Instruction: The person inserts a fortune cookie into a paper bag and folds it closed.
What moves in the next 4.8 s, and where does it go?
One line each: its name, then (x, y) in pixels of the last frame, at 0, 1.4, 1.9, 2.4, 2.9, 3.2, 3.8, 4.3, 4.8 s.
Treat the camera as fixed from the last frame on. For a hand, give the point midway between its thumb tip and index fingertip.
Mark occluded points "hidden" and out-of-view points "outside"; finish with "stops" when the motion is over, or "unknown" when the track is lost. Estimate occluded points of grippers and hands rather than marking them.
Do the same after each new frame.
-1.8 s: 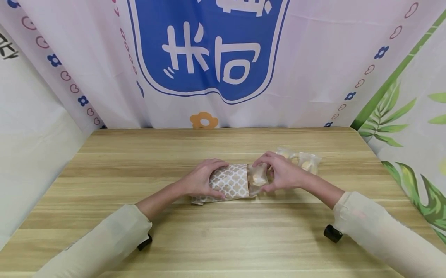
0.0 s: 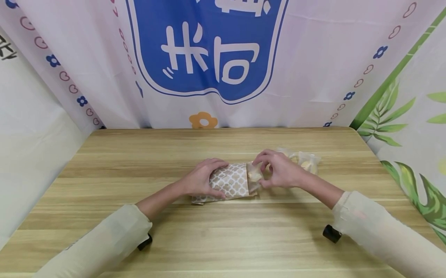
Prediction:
right hand: (251, 174) (243, 178) (243, 179) (241, 180) (243, 183) (240, 182) (244, 183) (242, 187) (247, 179)

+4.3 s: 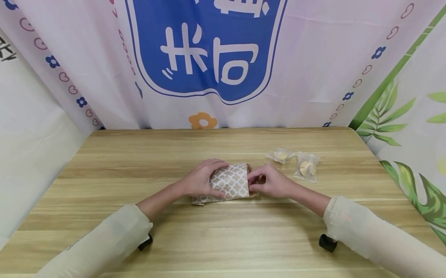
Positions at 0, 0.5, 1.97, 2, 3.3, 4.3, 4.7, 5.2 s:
wrapped fortune cookie: (281, 156) (281, 156) (280, 156) (280, 156) (279, 158) (275, 161) (272, 163) (269, 165)
right hand: (241, 187) (247, 180) (278, 153) (278, 153) (272, 156) (270, 160) (266, 163) (265, 164)

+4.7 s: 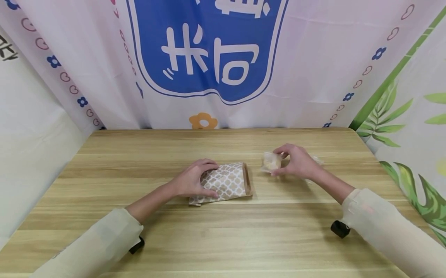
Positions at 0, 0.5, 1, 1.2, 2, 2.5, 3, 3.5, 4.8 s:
wrapped fortune cookie: (272, 163) (270, 165) (267, 165) (266, 165) (260, 168) (257, 171) (255, 174) (257, 175) (250, 175)
right hand: (267, 163) (265, 165) (262, 165) (262, 166) (258, 166) (255, 170) (253, 172) (254, 171) (244, 174)

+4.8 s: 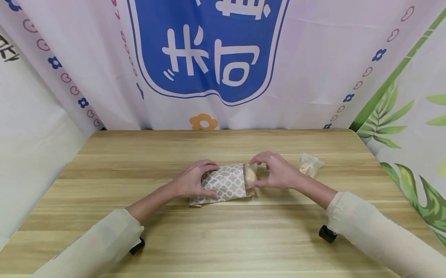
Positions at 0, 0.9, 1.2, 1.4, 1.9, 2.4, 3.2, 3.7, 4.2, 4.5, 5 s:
right hand: (245, 175) (245, 176) (242, 176) (241, 177) (239, 178) (239, 178) (239, 176) (237, 178) (237, 183) (237, 178) (243, 175)

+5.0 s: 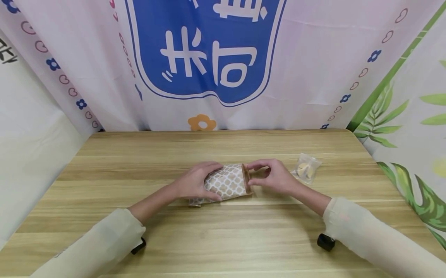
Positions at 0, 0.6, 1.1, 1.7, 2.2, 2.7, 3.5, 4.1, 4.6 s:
wrapped fortune cookie: (305, 168) (305, 168) (305, 168) (305, 168) (305, 168) (305, 168) (305, 168) (299, 166) (290, 166)
left hand: (216, 181) (215, 182) (214, 181) (212, 180) (211, 180) (210, 180) (205, 182) stops
right hand: (242, 175) (258, 169) (267, 166) (280, 161) (291, 162) (298, 168) (299, 168) (296, 165) (286, 165)

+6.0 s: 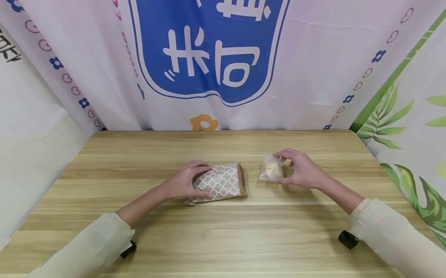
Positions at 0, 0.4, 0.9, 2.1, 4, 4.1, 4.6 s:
wrapped fortune cookie: (271, 169) (267, 170) (263, 171) (251, 178) (248, 178) stops
right hand: (268, 168) (264, 169) (260, 172) (247, 178) (244, 177) stops

